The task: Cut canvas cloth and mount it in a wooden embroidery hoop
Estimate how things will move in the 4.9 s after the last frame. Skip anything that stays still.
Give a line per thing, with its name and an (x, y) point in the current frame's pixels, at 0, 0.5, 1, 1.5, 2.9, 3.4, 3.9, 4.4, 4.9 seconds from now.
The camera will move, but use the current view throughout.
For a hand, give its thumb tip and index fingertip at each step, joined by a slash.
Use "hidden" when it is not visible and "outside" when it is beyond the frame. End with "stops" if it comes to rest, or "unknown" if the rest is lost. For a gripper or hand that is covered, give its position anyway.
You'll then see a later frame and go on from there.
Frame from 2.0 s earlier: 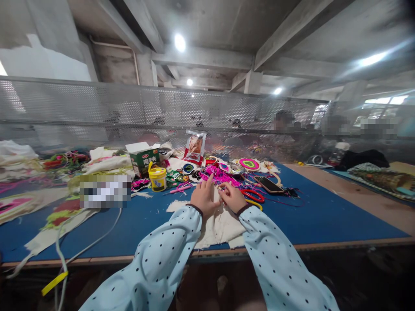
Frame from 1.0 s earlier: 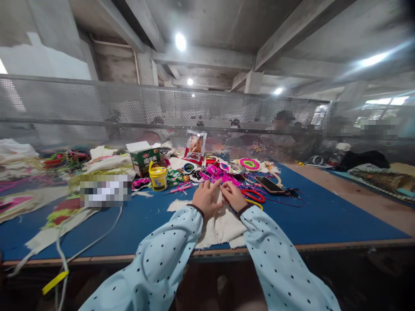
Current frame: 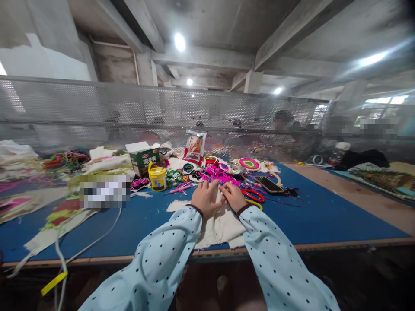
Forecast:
small wooden embroidery hoop with canvas: (215, 195) (215, 195) (215, 194) (214, 194) (208, 201) stops
left hand: (220, 203)/(219, 180) (220, 202)/(216, 178) (221, 201)/(214, 179) (220, 199)/(212, 181) (213, 189)/(216, 189) stops

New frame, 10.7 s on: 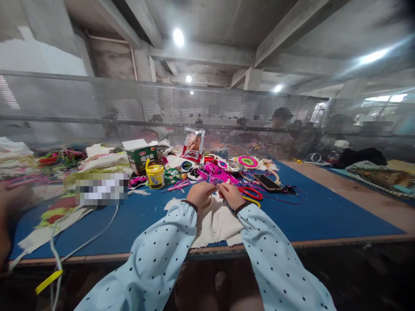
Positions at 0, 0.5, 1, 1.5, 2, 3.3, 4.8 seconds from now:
small wooden embroidery hoop with canvas: (206, 200) (207, 201) (208, 201) (207, 202) (204, 198) (211, 187) (214, 188)
left hand: (215, 190)/(216, 193) (216, 187)/(215, 195) (214, 191)/(217, 192) (218, 188)/(215, 195) (214, 192)/(207, 181) (215, 200)/(211, 174) (216, 203)/(214, 174)
right hand: (219, 185)/(220, 194) (220, 184)/(220, 190) (222, 182)/(222, 194) (221, 183)/(220, 190) (224, 181)/(223, 184) (228, 179)/(228, 180) (224, 181)/(224, 182)

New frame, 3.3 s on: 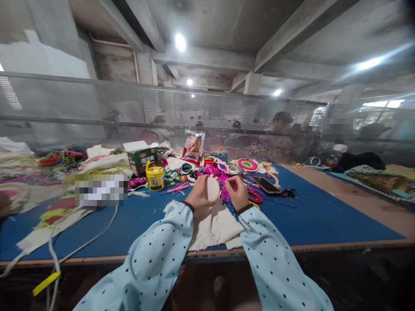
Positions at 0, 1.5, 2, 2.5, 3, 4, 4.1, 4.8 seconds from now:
right hand: (227, 181)/(227, 183) (223, 184)/(223, 185) (222, 183)/(224, 186) (222, 184)/(223, 187) (221, 185)/(223, 189) (217, 189)/(220, 190) (217, 189)/(220, 190) (214, 186)/(217, 190)

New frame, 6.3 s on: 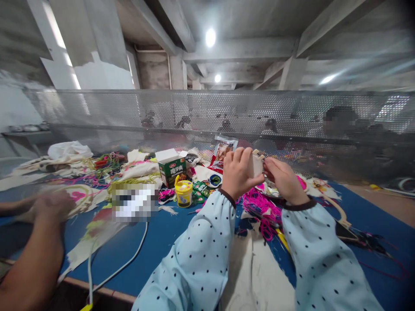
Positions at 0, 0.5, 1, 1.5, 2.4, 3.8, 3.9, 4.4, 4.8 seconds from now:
right hand: (265, 159)/(267, 171) (261, 161)/(261, 167) (261, 161)/(263, 165) (266, 161)/(263, 168) (270, 165)/(269, 163) (273, 157)/(268, 165) stops

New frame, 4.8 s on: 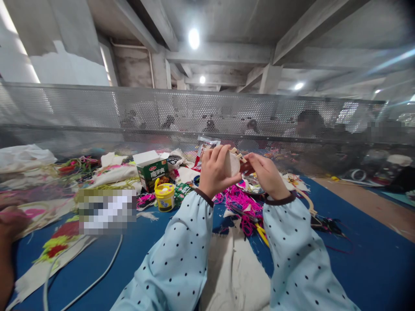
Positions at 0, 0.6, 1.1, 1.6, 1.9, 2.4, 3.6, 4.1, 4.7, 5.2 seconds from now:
right hand: (246, 157)/(243, 164) (245, 159)/(242, 164) (246, 158)/(243, 165) (245, 158)/(242, 164) (245, 157)/(242, 164) (245, 158)/(242, 164) (248, 157)/(243, 165) (245, 165)/(244, 159) (246, 167)/(247, 161) (245, 157)/(245, 156)

